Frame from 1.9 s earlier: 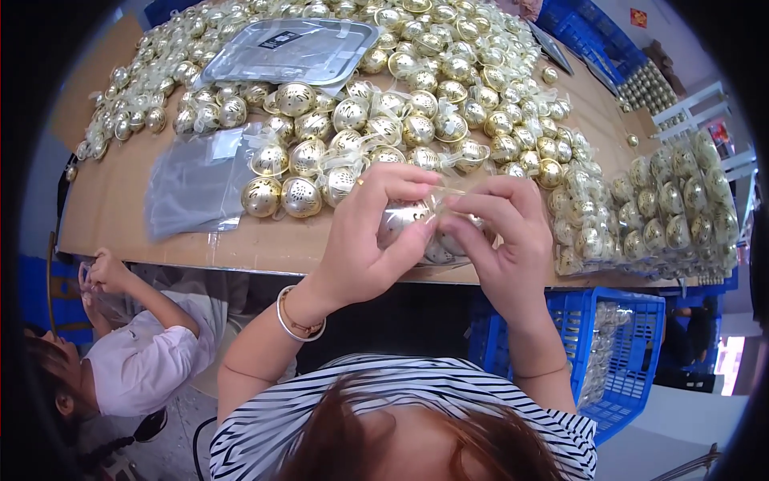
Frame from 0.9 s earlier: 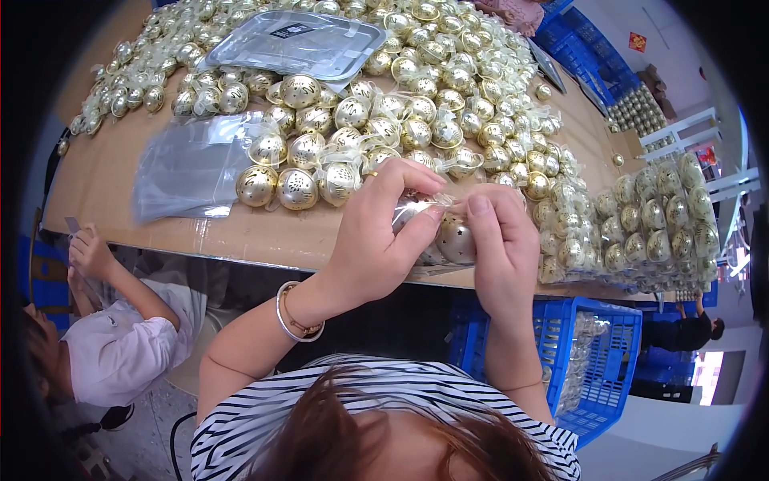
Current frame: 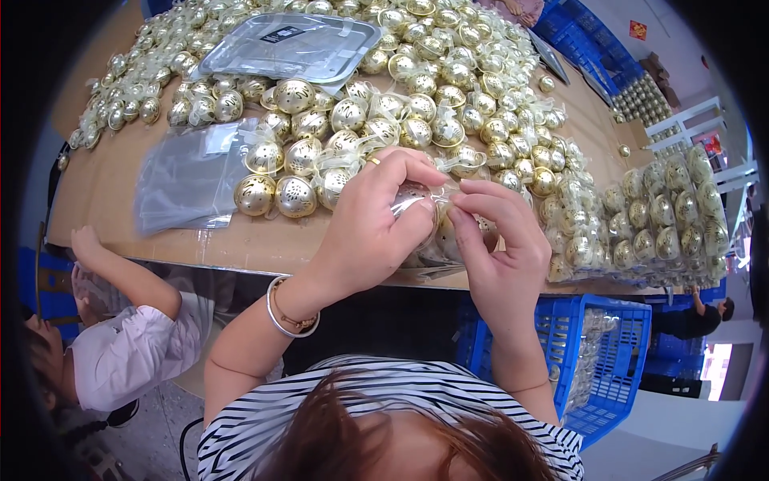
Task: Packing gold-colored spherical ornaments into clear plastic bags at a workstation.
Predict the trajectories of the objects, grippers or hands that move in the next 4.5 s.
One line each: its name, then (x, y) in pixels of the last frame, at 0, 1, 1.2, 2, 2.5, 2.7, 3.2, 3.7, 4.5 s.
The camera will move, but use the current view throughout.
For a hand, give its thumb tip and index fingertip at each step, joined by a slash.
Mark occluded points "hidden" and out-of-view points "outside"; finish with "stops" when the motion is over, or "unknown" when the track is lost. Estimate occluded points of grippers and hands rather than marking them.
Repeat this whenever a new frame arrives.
clear bag of gold ornaments: (442, 226) (449, 249) (451, 241) (585, 212) (594, 208) stops
clear plastic bag with label: (286, 44) (286, 44) (286, 44) (286, 44) (331, 27) outside (442, 263) (421, 261) (426, 252)
gold ball ornament: hidden hidden hidden hidden hidden hidden (516, 180) (529, 149) (489, 246)
left hand: (422, 207)/(434, 185) (422, 201)/(428, 200) (396, 179)/(410, 182) (279, 58)/(265, 62) (325, 37)/(304, 35) (294, 11)/(301, 10) (379, 307)/(417, 212) (379, 301)/(402, 222) (396, 299)/(403, 201)
right hand: (458, 217)/(459, 201) (454, 208)/(443, 209) (463, 241)/(461, 187) (561, 231)/(587, 201) (341, 36)/(373, 25) (333, 20)/(363, 11) (489, 185)/(517, 158) (507, 159)/(513, 129) (480, 269)/(483, 230)

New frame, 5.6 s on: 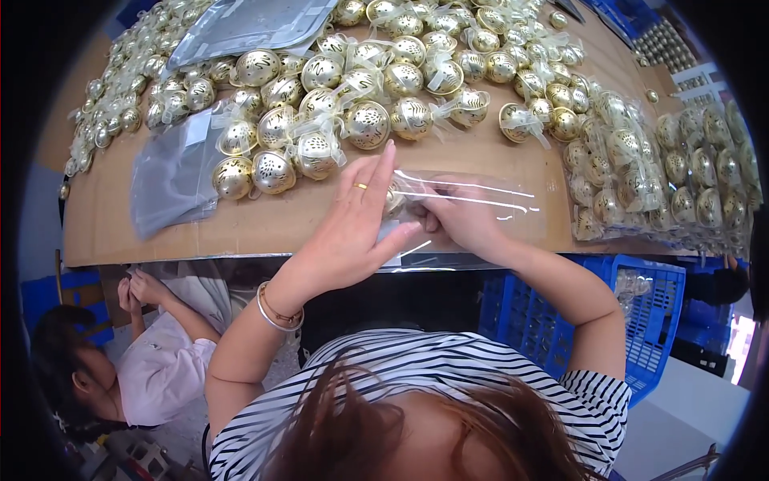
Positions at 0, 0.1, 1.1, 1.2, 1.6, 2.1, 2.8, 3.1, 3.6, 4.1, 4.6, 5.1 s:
gold ball ornament: (515, 121) (515, 121) (537, 201) (534, 216) (521, 217) (397, 244) (381, 238) (381, 238) (381, 238) hidden hidden hidden
gold ball ornament: (402, 79) (402, 79) (402, 79) (402, 79) (402, 79) (402, 79) (402, 79) (400, 89) (530, 196) (423, 187) (410, 171) (410, 171)
gold ball ornament: hidden hidden hidden hidden hidden hidden hidden hidden hidden hidden (400, 55) (554, 161)
left hand: (409, 227)/(390, 146) (405, 219)/(386, 144) (400, 210)/(390, 147) (399, 207)/(388, 146) (396, 207)/(389, 147) (406, 208)/(392, 144) (413, 235)/(386, 143) (415, 242)/(393, 151) (409, 223)/(391, 140) (410, 236)/(420, 174) (411, 233)/(435, 207) (410, 224)/(433, 198)
right hand: (413, 196)/(416, 208) (417, 201)/(423, 205) (523, 213)/(535, 175) (520, 223)/(530, 187) (513, 240)/(520, 196) (410, 261)/(399, 211) (441, 78)/(438, 61) (406, 102)/(390, 67) (525, 217)/(534, 179) (437, 205)/(439, 192) (406, 60)/(403, 39) (524, 171)/(549, 144)

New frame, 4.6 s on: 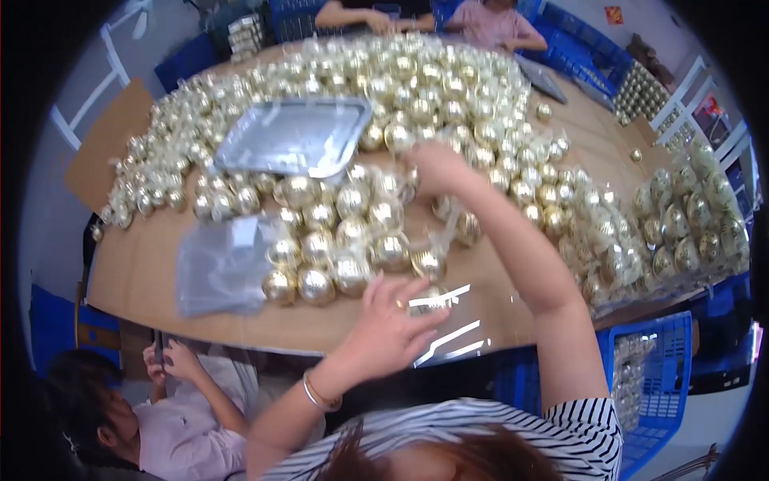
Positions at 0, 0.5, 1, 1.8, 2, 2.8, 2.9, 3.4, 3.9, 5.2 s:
clear plastic bag with label: (451, 325) (455, 317) (449, 311) (447, 308) (438, 306) (446, 307) (446, 305) (456, 299) (454, 304) (436, 301)
gold ball ornament: (412, 180) (538, 261) (458, 323) (432, 323) stops
gold ball ornament: hidden hidden hidden hidden hidden (421, 128) (433, 130) (541, 264) (468, 289) hidden
left hand: (427, 336)/(446, 314) (426, 328)/(444, 307) (422, 324)/(435, 291) (450, 328)/(438, 279) (455, 328)/(439, 276) (450, 325)/(437, 275) (449, 323)/(434, 274) (447, 318)/(432, 266) (442, 328)/(441, 269) (454, 328)/(472, 293)
right hand: (416, 182)/(413, 162) (518, 273)/(537, 245) (472, 341)/(457, 305) (451, 174)/(451, 165) (421, 182)/(409, 157) (412, 146)/(414, 119) (427, 126)/(423, 121) (528, 270)/(538, 239) (457, 315)/(466, 272) (376, 150)/(395, 130)

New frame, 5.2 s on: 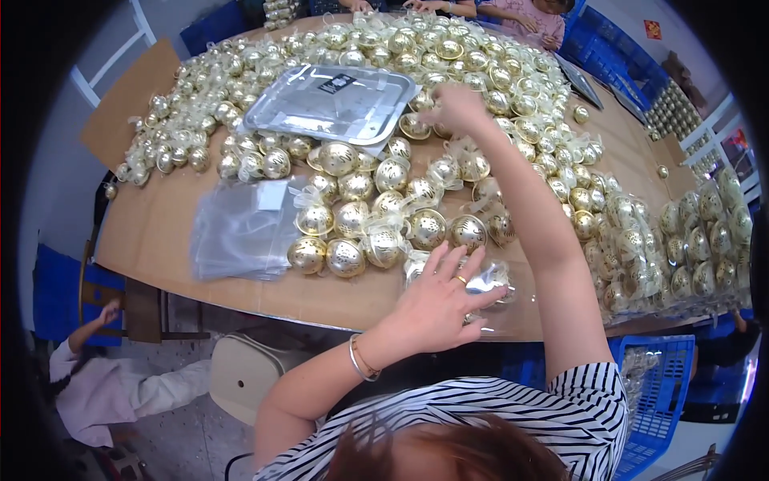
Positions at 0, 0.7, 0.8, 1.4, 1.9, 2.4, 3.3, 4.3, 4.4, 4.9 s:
clear plastic bag with label: (469, 289) (472, 296) (473, 299) (478, 296) (477, 292) (459, 287) (476, 286) (483, 296) (483, 300) (482, 305)
gold ball ornament: hidden (491, 276) (491, 276) (491, 276) (491, 276) (494, 264) hidden (456, 286) (456, 294) (452, 305)
gold ball ornament: hidden (547, 144) (564, 210) (512, 314) (492, 311) hidden hidden (506, 302) (505, 307) (507, 311)
left hand: (482, 319)/(505, 286) (478, 317)/(500, 286) (477, 314)/(499, 283) (474, 317)/(495, 275) (480, 315)/(498, 269) (505, 336)/(514, 296) (520, 314)/(538, 275) (461, 309)/(458, 269) (461, 308)/(461, 274) (470, 303)/(469, 278)
right hand: (419, 127)/(440, 109) (562, 145)/(541, 135) (572, 213)/(568, 188) (515, 333)/(517, 287) (515, 300)/(508, 274) (514, 329)/(514, 310) (548, 313)/(548, 305) (524, 308)/(529, 288) (527, 308)/(526, 292) (494, 316)/(505, 294)

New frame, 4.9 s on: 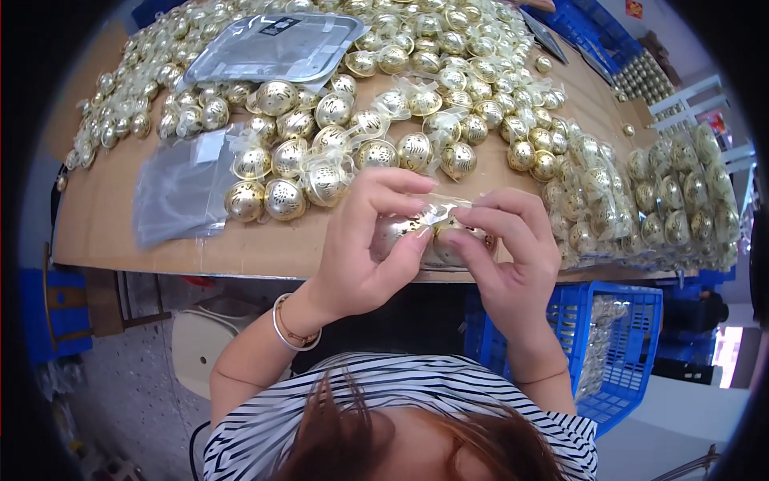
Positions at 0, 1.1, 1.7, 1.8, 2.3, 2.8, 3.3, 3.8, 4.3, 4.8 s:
clear plastic bag with label: (433, 231) (432, 230) (444, 222) (444, 223) (439, 223) (440, 235) (583, 143) (618, 168) stops
clear plastic bag with label: (276, 40) (276, 40) (276, 40) (276, 40) (276, 40) (276, 40) (276, 40) (276, 40) (266, 22) (419, 258)
gold ball ornament: (399, 234) (389, 236) (404, 215) (403, 213) (411, 223) (430, 245) hidden hidden hidden hidden
gold ball ornament: (463, 237) (454, 240) (472, 224) (471, 226) (469, 225) (468, 250) hidden hidden hidden hidden
left hand: (419, 230)/(415, 199) (417, 225)/(419, 194) (432, 211)/(434, 183) (429, 210)/(435, 183) (429, 269)/(434, 225) (420, 195)/(416, 173) (350, 175)/(352, 139) (239, 33)/(236, 46) (235, 19)/(251, 21) (381, 307)/(407, 222)
right hand: (449, 245)/(459, 219) (461, 248)/(460, 222) (459, 226)/(463, 213) (464, 221)/(467, 209) (435, 266)/(451, 233) (459, 211)/(446, 207) (590, 229)/(636, 203) (538, 150)/(563, 126) (248, 33)/(290, 9) (478, 123)/(504, 118)

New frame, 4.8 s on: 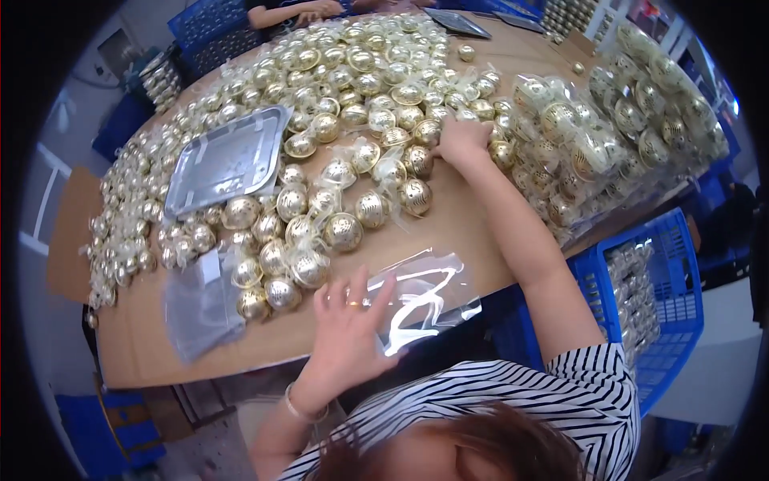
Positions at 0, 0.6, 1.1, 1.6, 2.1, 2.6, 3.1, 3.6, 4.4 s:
gold ball ornament: hidden (458, 275) (372, 308) (364, 298) (352, 296) stops
gold ball ornament: (415, 196) (415, 196) (415, 196) (415, 196) (415, 196) (472, 229) (380, 328) (373, 326) (373, 326)
left hand: (397, 353)/(390, 276) (405, 339)/(366, 253) (394, 312)/(353, 242) (400, 310)/(352, 237) (371, 298)/(333, 246) (369, 297)/(334, 248) (368, 293)/(343, 243) (401, 330)/(348, 251) (398, 321)/(351, 248)
right hand: (433, 145)/(455, 128) (470, 285)/(463, 237) (403, 306)/(380, 274) (384, 276)/(389, 269) (442, 255)/(449, 246) (471, 250)/(483, 206) (403, 339)/(378, 297) (468, 241)/(468, 240) (491, 266)/(497, 225)

